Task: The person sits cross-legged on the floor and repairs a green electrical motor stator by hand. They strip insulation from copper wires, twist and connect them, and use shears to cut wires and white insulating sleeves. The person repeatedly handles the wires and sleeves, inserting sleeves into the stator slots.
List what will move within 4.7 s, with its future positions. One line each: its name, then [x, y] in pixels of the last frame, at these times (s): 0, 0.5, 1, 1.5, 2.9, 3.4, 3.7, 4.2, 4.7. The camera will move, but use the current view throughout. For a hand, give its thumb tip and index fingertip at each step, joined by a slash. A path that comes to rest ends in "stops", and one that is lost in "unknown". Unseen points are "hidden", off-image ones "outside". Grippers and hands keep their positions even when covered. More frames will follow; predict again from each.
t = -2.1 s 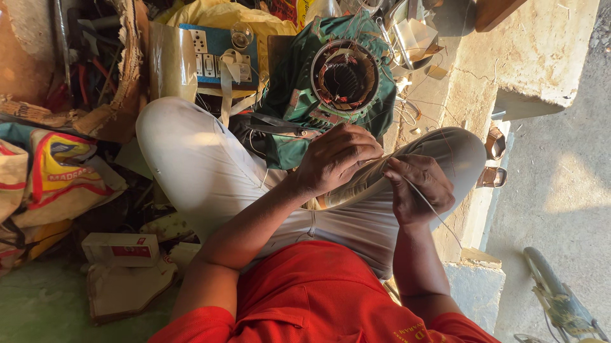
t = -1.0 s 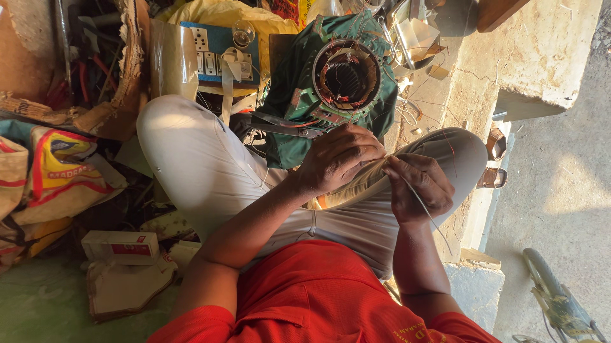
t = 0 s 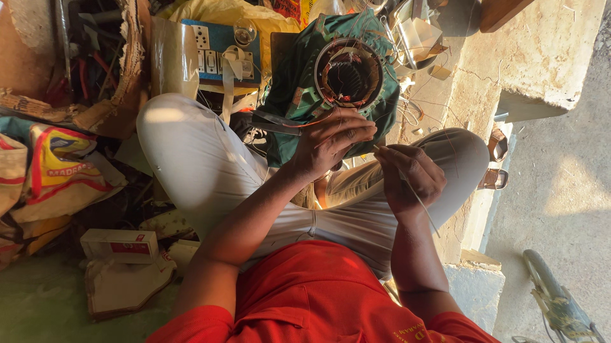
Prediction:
thin white insulating sleeve: [416, 197] [413, 179] [390, 162] [394, 136] [375, 121] [377, 126] [369, 124] [367, 140] [356, 154]
left hand: [360, 140]/[373, 129] [352, 123]/[360, 113] [349, 121]/[359, 109] [350, 115]/[352, 106] [340, 110]/[339, 92] [340, 115]/[339, 90] [340, 116]/[338, 92] [358, 140]/[360, 125] [352, 147]/[355, 139]
right hand: [378, 152]/[385, 150] [370, 146]/[380, 141] [364, 130]/[369, 124] [360, 119]/[363, 113] [354, 111]/[355, 104] [352, 111]/[353, 107] [349, 110]/[350, 107] [369, 151]/[376, 143] [357, 162]/[373, 164]

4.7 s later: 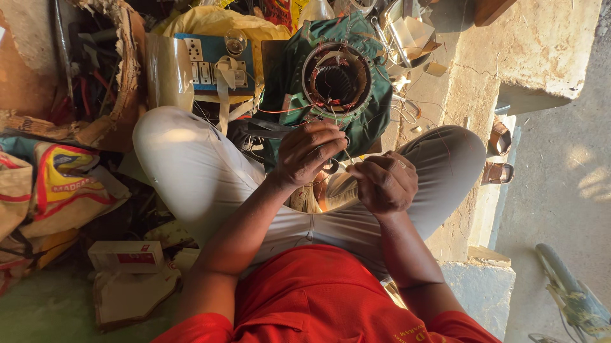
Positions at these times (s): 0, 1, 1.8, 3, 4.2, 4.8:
thin white insulating sleeve: [346, 154] [339, 144] [353, 138] [316, 124] [324, 117] [324, 111]
left hand: [342, 148]/[344, 140] [336, 134]/[337, 128] [341, 126]/[345, 119] [303, 129]/[287, 122] [334, 113]/[325, 101] [337, 106]/[326, 93]
right hand: [347, 163]/[362, 163] [348, 152]/[351, 156] [371, 152]/[372, 153] [327, 123]/[326, 112] [400, 103]/[404, 97] [409, 94]/[412, 83]

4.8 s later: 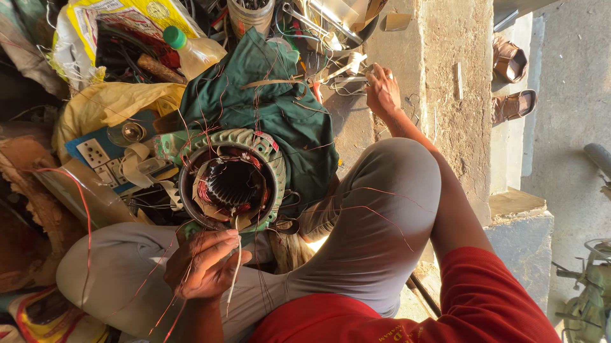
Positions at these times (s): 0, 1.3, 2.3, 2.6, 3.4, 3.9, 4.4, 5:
thin white insulating sleeve: [236, 267] hidden hidden hidden [283, 173] stops
left hand: [250, 247]/[230, 238] [332, 222]/[327, 203] [349, 221]/[336, 193] [340, 219]/[333, 201] [201, 322]/[191, 311] [177, 314]/[166, 304] [255, 297]/[237, 280] [290, 278]/[283, 264]
right hand: [367, 86]/[365, 71] [366, 146]/[367, 126] [343, 172]/[351, 146] [350, 175]/[357, 151] [360, 188]/[362, 172] [363, 188]/[365, 177] [383, 184]/[384, 179] [530, 271]/[543, 268]

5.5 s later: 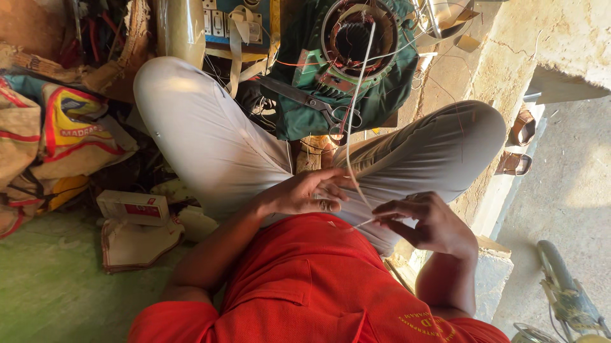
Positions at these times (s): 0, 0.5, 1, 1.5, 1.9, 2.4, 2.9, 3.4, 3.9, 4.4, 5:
long white insulating sleeve: [350, 133] [342, 198] [365, 166] [378, 160] [382, 168] [364, 128] [420, 76] [469, 76] [407, 100] [455, 141] [467, 157]
left hand: [338, 208]/[354, 174] [317, 189]/[326, 182] [338, 154]/[346, 144] [331, 136]/[339, 124] [327, 133]/[332, 125] [320, 114]/[317, 107] [369, 93]/[374, 64] [363, 81]/[367, 72] [351, 83]/[347, 60] [359, 78]/[358, 69] [392, 115]/[395, 103]
right hand: [381, 225]/[376, 218] [422, 202]/[418, 196] [364, 186]/[371, 162] [369, 158]/[372, 152] [365, 161]/[368, 154] [400, 141]/[405, 130] [472, 92]/[478, 84] [490, 113]/[496, 107] [404, 100]/[410, 91] [392, 83]/[397, 80] [405, 115]/[409, 105]

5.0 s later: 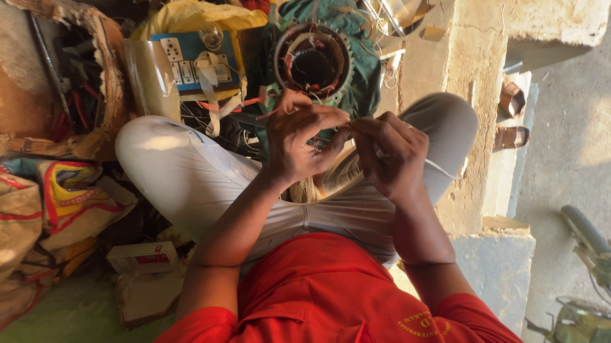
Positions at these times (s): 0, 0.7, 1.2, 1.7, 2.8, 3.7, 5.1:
long white insulating sleeve: [420, 158] [391, 125] [363, 132] [354, 129] [360, 142] [370, 161] [391, 184]
large black-handled shears: [314, 134] [314, 134] [314, 134] [314, 134] [353, 206] [318, 183] [326, 177]
left hand: [343, 131]/[341, 121] [348, 128]/[341, 127] [313, 134]/[307, 134] [294, 142]/[291, 141] [284, 150]/[283, 145] [306, 172]/[304, 167] [305, 155]/[305, 153]
right hand: [356, 128]/[355, 120] [400, 149]/[397, 151] [395, 135]/[397, 140] [336, 192]/[328, 175] [383, 250]/[376, 198] [327, 230]/[320, 193] [327, 227]/[329, 195]

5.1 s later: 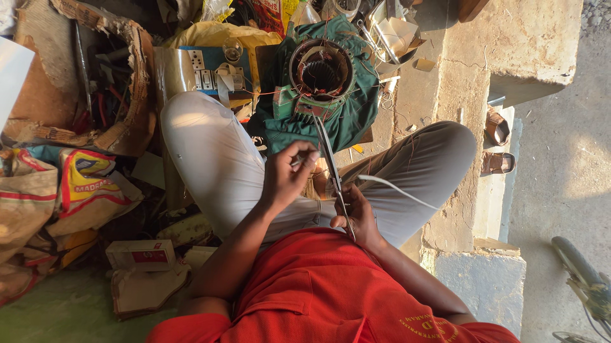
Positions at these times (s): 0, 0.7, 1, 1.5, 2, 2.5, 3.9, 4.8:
short white sleeve piece: [307, 159] [305, 136] [328, 121] [355, 124] [442, 95] [422, 120] [389, 142] [405, 126]
large black-handled shears: [335, 179] [392, 144] [361, 115] [357, 132] stops
left hand: [319, 155]/[318, 154] [310, 143]/[309, 134] [328, 123]/[327, 112] [358, 127]/[353, 115] [368, 100]/[369, 78] [354, 114]/[354, 109] [359, 123]/[362, 96] [348, 125]/[355, 114]
right hand: [334, 225]/[337, 197] [383, 172]/[405, 154] [349, 142]/[354, 120] [395, 150]/[398, 136] [426, 93]/[436, 85] [414, 121]/[427, 109] [372, 121]/[380, 118] [384, 126]/[399, 113]

